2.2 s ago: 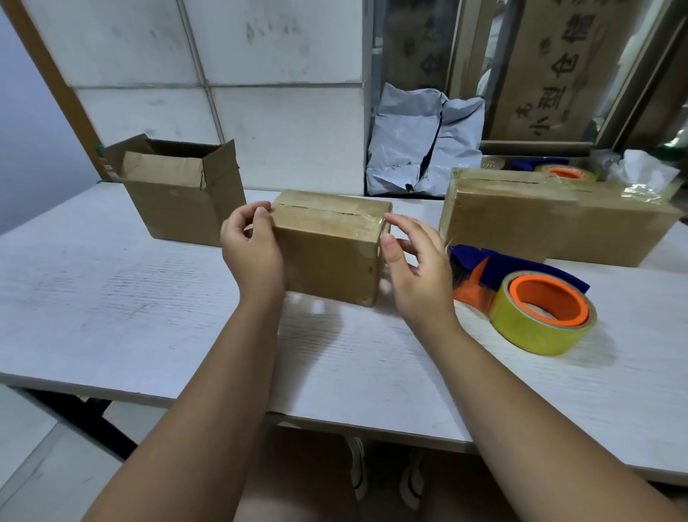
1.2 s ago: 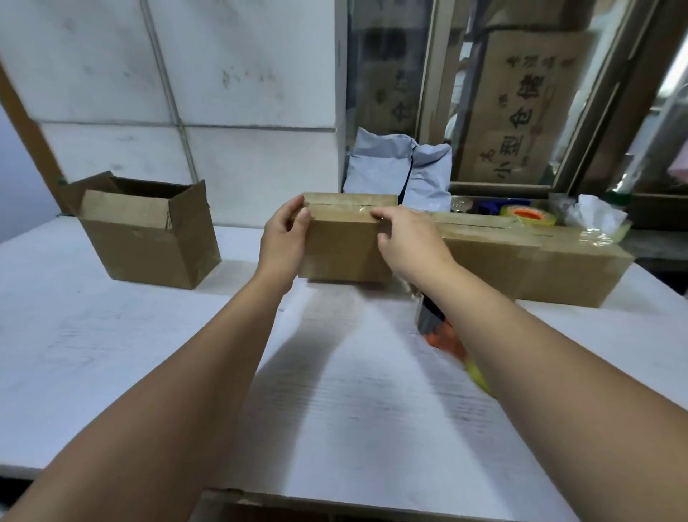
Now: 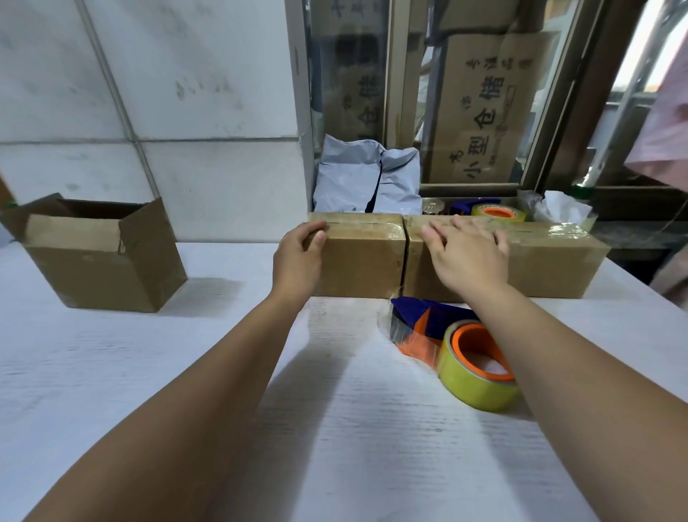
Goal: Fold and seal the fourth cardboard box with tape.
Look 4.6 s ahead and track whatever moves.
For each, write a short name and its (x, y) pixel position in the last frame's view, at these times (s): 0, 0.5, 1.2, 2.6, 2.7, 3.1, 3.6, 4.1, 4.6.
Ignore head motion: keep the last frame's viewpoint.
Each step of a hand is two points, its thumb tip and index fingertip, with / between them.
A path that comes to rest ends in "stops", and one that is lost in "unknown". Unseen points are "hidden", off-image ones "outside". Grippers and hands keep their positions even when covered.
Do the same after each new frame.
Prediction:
cardboard box with flaps: (99, 256) (99, 256) (99, 256) (201, 295) (232, 301) (255, 322) (253, 319) (256, 324) (260, 321)
left hand: (317, 230)/(326, 221) (313, 230)/(328, 221) (305, 225)/(284, 203) (279, 250)/(262, 232) (317, 260)/(298, 231) (363, 287)/(322, 291) (355, 317)/(293, 312) (315, 277)/(307, 268) (308, 295)/(314, 280)
right hand: (427, 225)/(435, 215) (416, 233)/(434, 213) (397, 231)/(395, 198) (265, 194)/(267, 201) (279, 191)/(272, 211) (331, 263)/(312, 273) (320, 280)/(293, 265) (315, 258)/(322, 273) (314, 247)/(317, 253)

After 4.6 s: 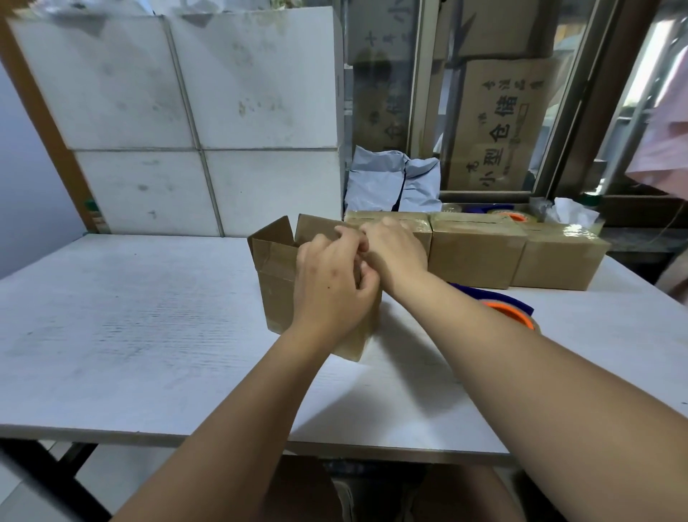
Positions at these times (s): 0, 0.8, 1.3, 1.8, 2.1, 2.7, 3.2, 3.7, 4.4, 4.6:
cardboard box with flaps: (317, 291) (322, 293) (318, 294) (347, 301) (355, 307) (355, 308) (355, 307) (362, 302) (395, 303) (395, 303)
orange and blue tape dispenser with yellow roll: (489, 312) (489, 312) (489, 312) (489, 312) (489, 312) (482, 328) (478, 322) (486, 247) (461, 210) (447, 206)
left hand: (362, 265)/(365, 255) (286, 239)/(242, 209) (301, 227)/(295, 236) (321, 254)/(309, 243) (332, 263)/(322, 220) (421, 309)/(388, 260) (422, 305)/(389, 257) (425, 297)/(395, 255) (408, 216)/(390, 197) (447, 199)/(411, 172)
right hand: (359, 234)/(359, 240) (342, 247)/(348, 224) (343, 244)/(347, 232) (402, 213)/(393, 228) (380, 239)/(377, 265) (482, 294)/(461, 271) (484, 322)/(483, 319) (470, 258)/(450, 268) (456, 224)/(457, 211) (445, 226)/(453, 195)

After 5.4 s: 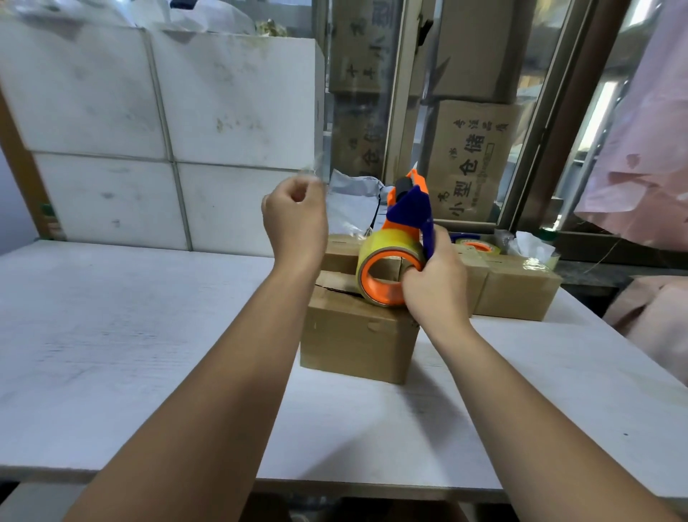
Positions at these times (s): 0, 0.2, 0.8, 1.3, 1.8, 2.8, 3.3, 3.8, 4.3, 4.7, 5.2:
orange and blue tape dispenser with yellow roll: (398, 245) (404, 246) (401, 246) (400, 250) (411, 251) (416, 254) (418, 252) (425, 253) (424, 252) (423, 253) (419, 254)
left hand: (314, 178)/(325, 189) (300, 202)/(311, 210) (293, 268)/(300, 268) (287, 280)/(299, 283) (293, 284)/(307, 289) (287, 301)/(308, 309) (287, 300)/(310, 302) (286, 304)/(310, 302) (284, 296)/(300, 299) (290, 301)/(299, 323) (300, 287)/(297, 266)
right hand: (414, 269)/(423, 219) (417, 271)/(431, 222) (407, 277)/(432, 234) (417, 262)/(432, 238) (426, 269)/(435, 246) (428, 287)/(445, 250) (430, 273)/(433, 249) (443, 276)/(443, 261) (444, 276)/(446, 260) stops

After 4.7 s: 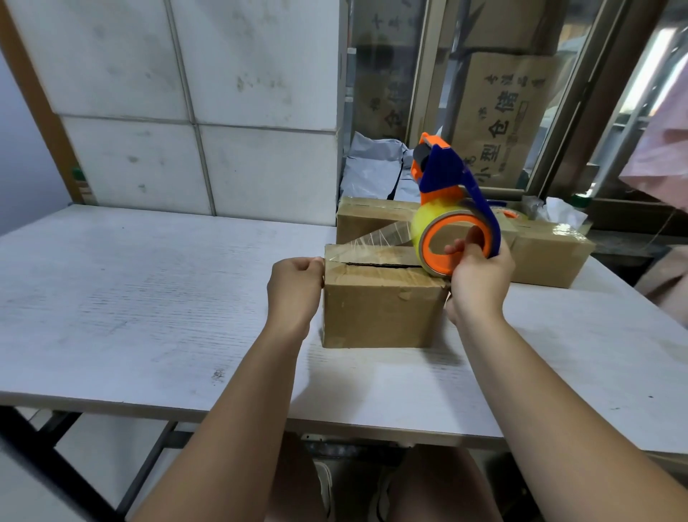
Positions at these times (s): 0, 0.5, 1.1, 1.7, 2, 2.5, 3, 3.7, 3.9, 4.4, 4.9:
cardboard box with flaps: (385, 296) (381, 296) (381, 296) (380, 296) (380, 296) (380, 296) (378, 297) (378, 297) (379, 297) (364, 288) (347, 279)
orange and blue tape dispenser with yellow roll: (453, 211) (449, 212) (440, 213) (438, 222) (449, 217) (462, 212) (465, 213) (474, 266) (472, 273) (458, 273) (444, 267)
left hand: (315, 260)/(325, 283) (327, 246)/(323, 225) (378, 268)/(340, 235) (378, 268)/(340, 236) (378, 269)/(340, 238) (378, 269)/(341, 237) (376, 271)/(340, 242) (376, 273)/(343, 246) (380, 273)/(352, 243) (443, 299)/(410, 238) (407, 294)/(406, 231)
right hand: (472, 240)/(476, 219) (470, 238)/(478, 219) (464, 235)/(500, 161) (458, 224)/(446, 179) (461, 227)/(451, 185) (472, 232)/(469, 188) (475, 240)/(471, 190) (487, 288)/(477, 249) (481, 295)/(486, 252) (467, 291)/(481, 252) (442, 287)/(463, 250)

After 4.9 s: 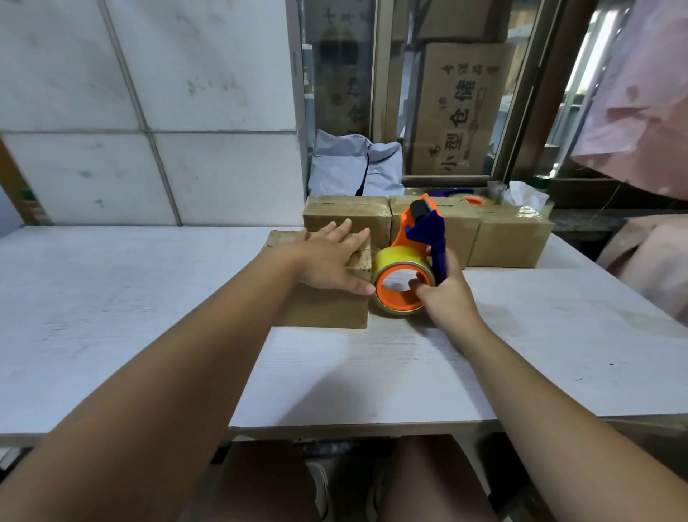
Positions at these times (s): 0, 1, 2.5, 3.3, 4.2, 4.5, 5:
orange and blue tape dispenser with yellow roll: (411, 258) (443, 259) (445, 266) (453, 316) (474, 299) (467, 290) (447, 278)
left hand: (375, 289)/(370, 226) (373, 289)/(374, 226) (402, 286)/(389, 251) (396, 313)/(380, 268) (330, 220)/(339, 220) (323, 224)/(301, 238) (295, 235)/(302, 230)
right hand: (411, 278)/(428, 240) (459, 276)/(450, 240) (432, 250)/(415, 242) (473, 312)/(453, 314) (479, 334)/(465, 333) (466, 313)/(446, 318) (458, 307)/(424, 304)

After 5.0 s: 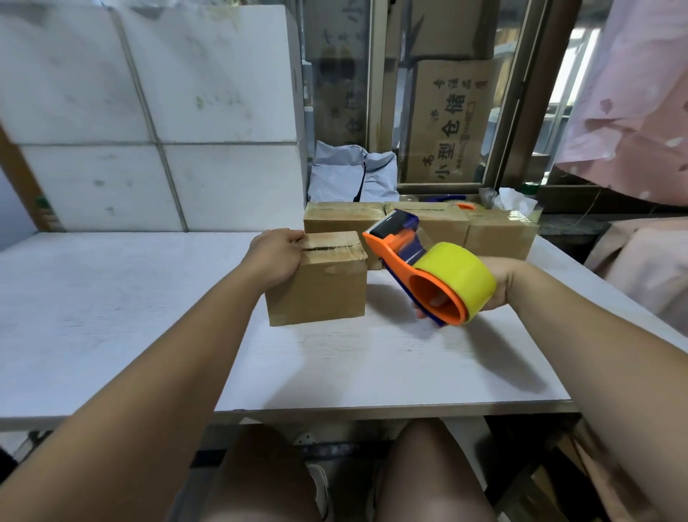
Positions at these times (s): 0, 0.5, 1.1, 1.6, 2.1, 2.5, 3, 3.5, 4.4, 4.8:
cardboard box with flaps: (314, 277) (334, 297) (336, 305) (331, 297) stops
orange and blue tape dispenser with yellow roll: (434, 271) (425, 246) (404, 231) (393, 238) (385, 212) (390, 203) (373, 222) (382, 212) (399, 257) (397, 267)
left hand: (297, 237)/(303, 232) (321, 260)/(305, 273) (345, 309)/(362, 268) (344, 284)/(341, 251) (381, 196)/(340, 179) (328, 197)/(326, 192) (307, 232)/(313, 227) (289, 218)/(300, 222) (279, 276)/(290, 284) (279, 279)/(287, 286)
right hand: (443, 296)/(414, 297) (421, 249)/(406, 263) (406, 254)/(391, 243) (397, 264)/(382, 249) (399, 219)/(385, 197) (414, 212)/(420, 154) (382, 235)/(390, 180) (388, 238)/(404, 193) (428, 265)/(400, 231) (428, 273)/(397, 243)

